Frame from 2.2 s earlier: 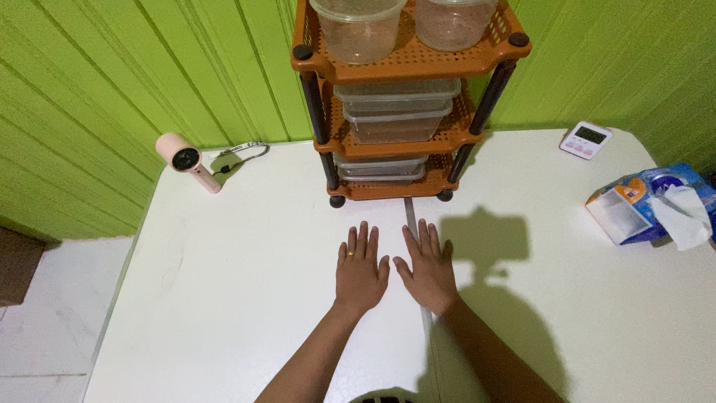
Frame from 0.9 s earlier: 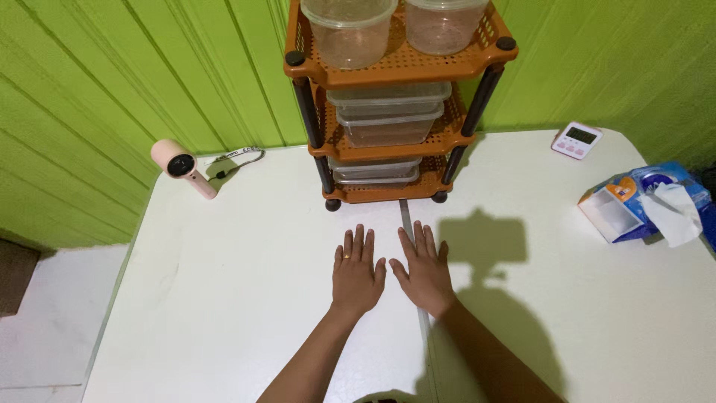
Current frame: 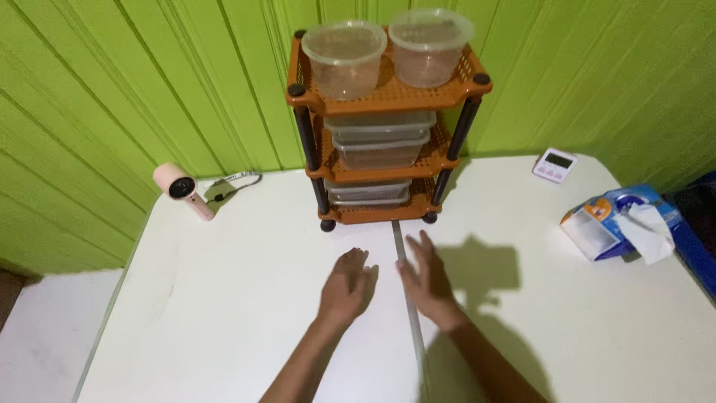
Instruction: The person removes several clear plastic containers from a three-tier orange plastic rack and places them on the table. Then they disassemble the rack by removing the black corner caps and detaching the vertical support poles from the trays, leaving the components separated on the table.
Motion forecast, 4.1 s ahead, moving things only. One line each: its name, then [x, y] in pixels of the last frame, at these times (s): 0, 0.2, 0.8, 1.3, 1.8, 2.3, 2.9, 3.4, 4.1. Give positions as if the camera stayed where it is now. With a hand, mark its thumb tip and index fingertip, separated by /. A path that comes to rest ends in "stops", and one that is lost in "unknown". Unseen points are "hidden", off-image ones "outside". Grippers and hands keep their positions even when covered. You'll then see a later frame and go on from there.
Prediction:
round clear lidded tub: [428, 48] [428, 48] [423, 37] [432, 34] [428, 182] [403, 260] [407, 257] [407, 257] [435, 241]
left hand: [371, 269]/[363, 252] [343, 229]/[344, 211] [373, 101]/[377, 82] [386, 107]/[390, 89] [359, 217]/[375, 205] [413, 282]/[396, 233] [423, 279]/[390, 231] [423, 280]/[391, 233] [424, 263]/[395, 220]
right hand: [398, 262]/[410, 237] [467, 202]/[473, 175] [441, 49]/[469, 15] [442, 47]/[469, 29] [467, 221]/[479, 197] [428, 280]/[427, 254] [430, 255]/[422, 246] [430, 248]/[418, 247] [469, 234]/[451, 227]

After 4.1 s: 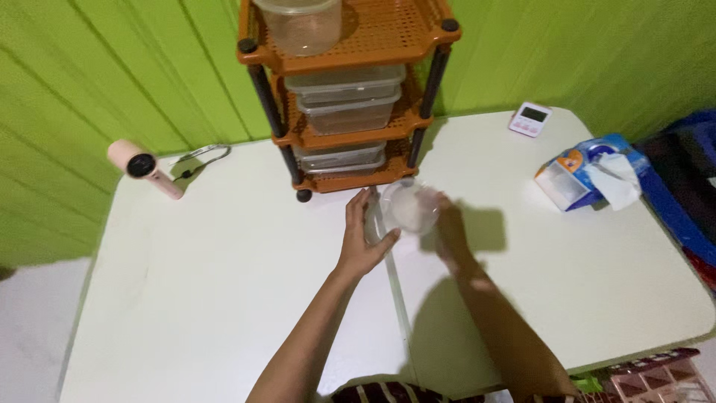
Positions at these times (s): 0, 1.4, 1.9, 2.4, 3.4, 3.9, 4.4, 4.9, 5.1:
round clear lidded tub: [409, 208] [513, 139] stops
round clear lidded tub: [300, 21] [300, 21] outside outside [375, 229] [420, 194] [522, 124] stops
left hand: [398, 232]/[367, 190] [359, 158]/[372, 139] outside outside [347, 224]/[360, 222] [359, 204]/[363, 191] [403, 189]/[407, 174] [398, 195]/[403, 185] [400, 194]/[406, 186]
right hand: [444, 198]/[427, 193] [454, 161]/[469, 129] [307, 14]/outside [312, 2]/outside [403, 210]/[400, 214] [456, 193]/[440, 193] [557, 117]/[539, 126] stops

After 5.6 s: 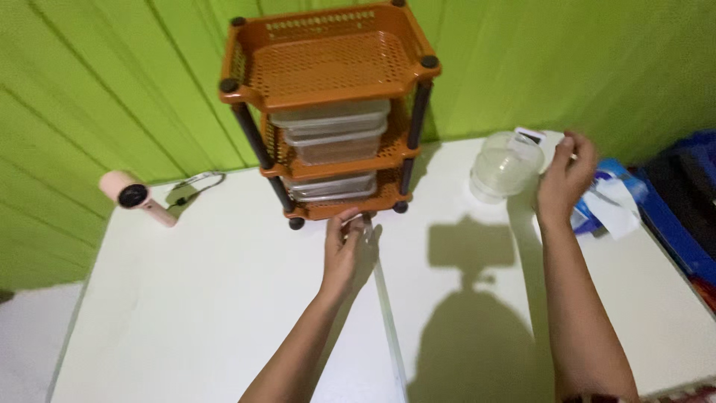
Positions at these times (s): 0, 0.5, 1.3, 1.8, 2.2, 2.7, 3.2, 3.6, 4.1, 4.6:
shallow clear rectangular container: [330, 116] [330, 116] [324, 119] [350, 170] [456, 221] [476, 222] [508, 218] [519, 216] stops
blue tissue pack: [609, 197] [609, 197] [609, 197] [609, 197] [609, 197] [571, 173] [627, 210] [637, 213] stops
left hand: [360, 223]/[359, 211] [292, 160]/[266, 137] [293, 135]/[273, 120] [297, 200]/[294, 173] [410, 239]/[405, 226] [438, 234]/[431, 222] [476, 227]/[467, 219] [482, 227]/[471, 217] [455, 237]/[442, 214] [306, 166]/[285, 141]
right hand: [569, 143]/[567, 135] [380, 140]/[392, 111] [378, 115]/[389, 101] [423, 187]/[415, 174] [505, 239]/[514, 226] [562, 199]/[568, 194] [663, 251]/[666, 246] [516, 253]/[524, 229] [510, 247]/[517, 226] [384, 155]/[395, 127]

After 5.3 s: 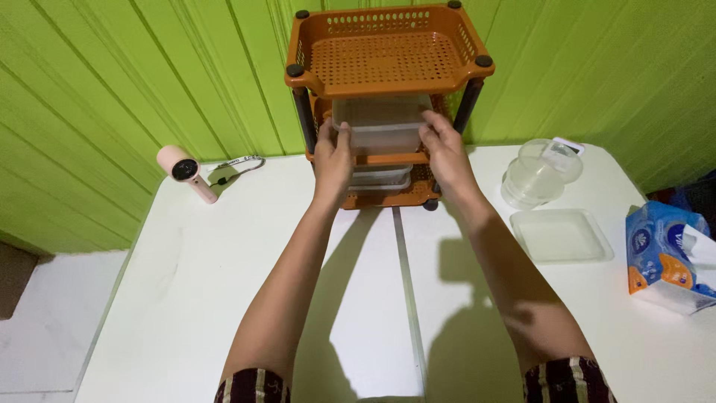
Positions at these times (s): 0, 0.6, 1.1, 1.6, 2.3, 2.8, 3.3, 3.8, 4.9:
deep clear rectangular container: [381, 124] [406, 179] [609, 208] [605, 221] [599, 222] [607, 237] stops
clear rectangular container: [380, 176] [380, 176] [380, 176] [380, 176] [380, 176] [380, 176] [380, 176] [371, 178] [449, 210]
left hand: [343, 123]/[339, 117] [363, 212]/[356, 189] [551, 253]/[550, 228] [535, 242]/[511, 219] [543, 251]/[524, 225] [480, 226]/[472, 207] [341, 204]/[332, 189] [347, 204]/[332, 181] [388, 220]/[390, 198]
right hand: [423, 127]/[424, 111] [460, 221]/[458, 186] [686, 248]/[679, 238] [682, 253]/[676, 241] [670, 251]/[664, 241] [710, 261]/outside [449, 210]/[446, 193] [410, 162]/[409, 169] [520, 222]/[503, 215]

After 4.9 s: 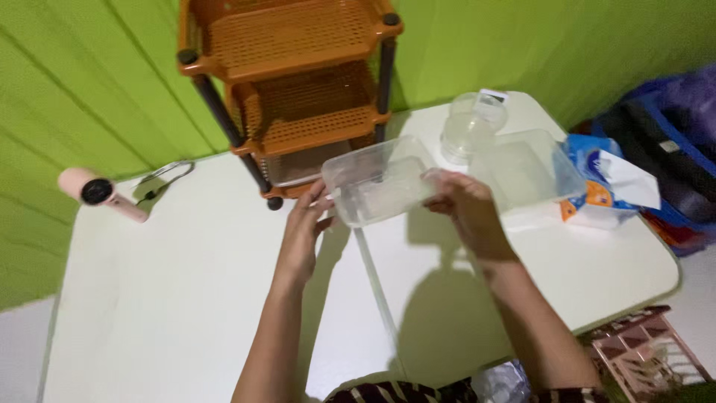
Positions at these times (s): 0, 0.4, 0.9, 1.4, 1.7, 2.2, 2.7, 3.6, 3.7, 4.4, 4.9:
clear rectangular container: [381, 180] [526, 149] [525, 157] stops
clear rectangular container: [302, 168] [302, 168] [302, 168] [302, 168] [302, 168] [309, 167] [320, 185] [464, 140] [505, 126] [538, 137] [541, 141]
left hand: [323, 200]/[325, 179] [427, 188]/[434, 172] [441, 191]/[438, 174] [365, 193]/[357, 168] [294, 185]/[289, 172] [283, 188]/[277, 180] [285, 182]/[275, 177] [365, 182]/[374, 171] [382, 184]/[388, 174] [396, 205]/[395, 193] [338, 194]/[334, 179]
right hand: [448, 180]/[433, 177] [594, 140]/[581, 138] [589, 150]/[579, 148] [613, 146]/[620, 145] [441, 174]/[409, 184] [346, 163]/[349, 161] [372, 180]/[365, 174] [539, 130]/[508, 137] [580, 117]/[545, 127] [605, 119]/[590, 138] [616, 118]/[608, 136]

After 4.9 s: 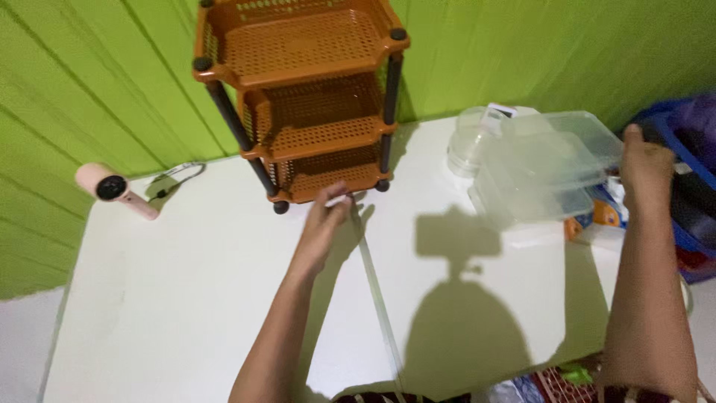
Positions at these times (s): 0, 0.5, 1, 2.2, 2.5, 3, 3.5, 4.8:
clear rectangular container: [554, 153] [534, 134] stops
orange three-tier plastic rack: [311, 104] [317, 100] [304, 108] [283, 89] [280, 93] [279, 81] [287, 80] [290, 99]
black round corner cap: [202, 64] [202, 64] [202, 64] [202, 64] [202, 64] [202, 64] hidden [422, 188]
left hand: [346, 200]/[343, 185] [265, 141]/[239, 131] [242, 156]/[232, 150] [368, 71]/[351, 68] [368, 74]/[349, 62] [226, 101]/[184, 80] [244, 116]/[219, 87] [261, 154]/[208, 133]
right hand: [632, 134]/[623, 151] [405, 128]/[420, 100] [380, 147]/[385, 130] [377, 61]/[377, 49] [375, 64]/[373, 53] [215, 67]/[203, 48] [209, 88]/[197, 72] [423, 206]/[424, 197]

